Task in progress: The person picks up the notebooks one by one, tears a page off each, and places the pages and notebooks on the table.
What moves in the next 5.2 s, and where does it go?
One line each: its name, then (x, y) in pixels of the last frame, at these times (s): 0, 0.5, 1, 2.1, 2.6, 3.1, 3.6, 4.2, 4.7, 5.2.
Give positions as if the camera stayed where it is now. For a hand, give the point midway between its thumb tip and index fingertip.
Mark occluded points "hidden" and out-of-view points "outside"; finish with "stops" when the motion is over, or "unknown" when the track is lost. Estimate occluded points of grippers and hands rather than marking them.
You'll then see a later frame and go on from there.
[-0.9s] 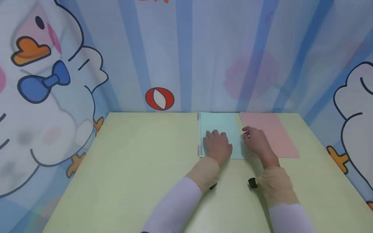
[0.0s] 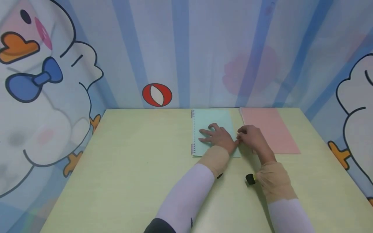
mint green spiral notebook: (214, 132) (213, 132) (196, 135) (187, 139) (187, 138) (178, 139) (168, 138) (167, 141) stops
left hand: (225, 133) (224, 132) (210, 133) (201, 133) (190, 122) (161, 117) (132, 126) (129, 141) (138, 136) (178, 124)
right hand: (234, 131) (231, 130) (218, 135) (206, 142) (202, 144) (202, 144) (202, 144) (203, 145) (204, 144) (197, 124)

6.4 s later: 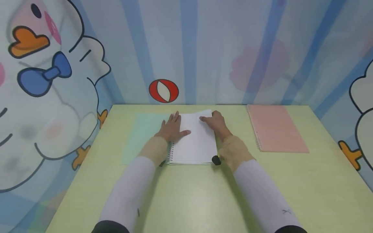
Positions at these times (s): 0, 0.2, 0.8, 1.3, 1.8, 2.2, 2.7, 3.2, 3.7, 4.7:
white lined page: (194, 137) (193, 137) (193, 137) (194, 137) (195, 137) (194, 138) (197, 143) (198, 142) (206, 139) (209, 135)
right hand: (205, 116) (205, 118) (205, 117) (205, 118) (204, 118) (207, 116) (210, 120) (214, 121) (217, 120) (223, 118)

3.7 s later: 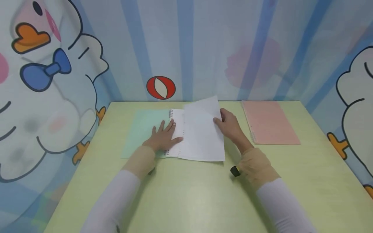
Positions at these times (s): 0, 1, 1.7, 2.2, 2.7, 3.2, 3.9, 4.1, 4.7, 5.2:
white lined page: (202, 131) (205, 126) (241, 134) (252, 151) (247, 174) (247, 181) (249, 184) stops
right hand: (213, 114) (218, 112) (257, 123) (265, 138) (255, 156) (255, 158) (286, 116) (287, 121) (285, 128) (285, 127)

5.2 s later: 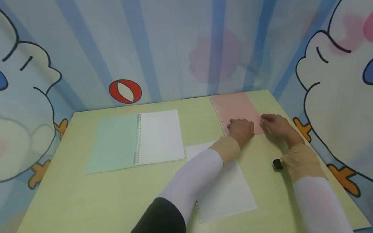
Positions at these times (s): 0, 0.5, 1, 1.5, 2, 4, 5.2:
mint green spiral notebook: (138, 139) (138, 139) (138, 139) (138, 139) (139, 138) (158, 134) (158, 134)
left hand: (245, 129) (240, 123) (148, 112) (112, 141) (108, 140) (219, 128) (249, 121)
right hand: (255, 117) (250, 118) (226, 112) (177, 132) unknown

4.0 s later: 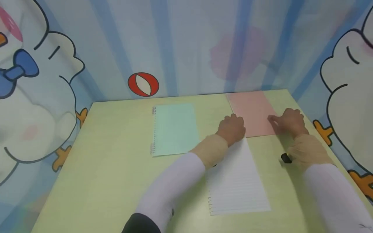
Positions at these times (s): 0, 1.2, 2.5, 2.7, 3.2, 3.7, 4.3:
pink spiral notebook: (254, 113) (255, 112) (234, 114) stops
left hand: (235, 126) (265, 121) (212, 124) (229, 116) (236, 116) (236, 117) (233, 111)
right hand: (268, 116) (274, 115) (260, 109) (259, 107) (258, 109) (262, 103) (261, 104)

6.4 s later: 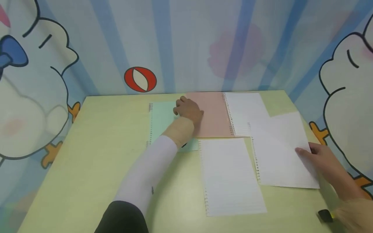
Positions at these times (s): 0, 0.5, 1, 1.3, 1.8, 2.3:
pink spiral notebook: (228, 115) (229, 115) (228, 114) (229, 114) (230, 114) (245, 114)
white lined page: (282, 151) (287, 173) (285, 177) (283, 180) stops
left hand: (196, 110) (195, 117) (195, 117) (195, 116) (199, 106) (235, 106)
right hand: (291, 144) (296, 161) unknown

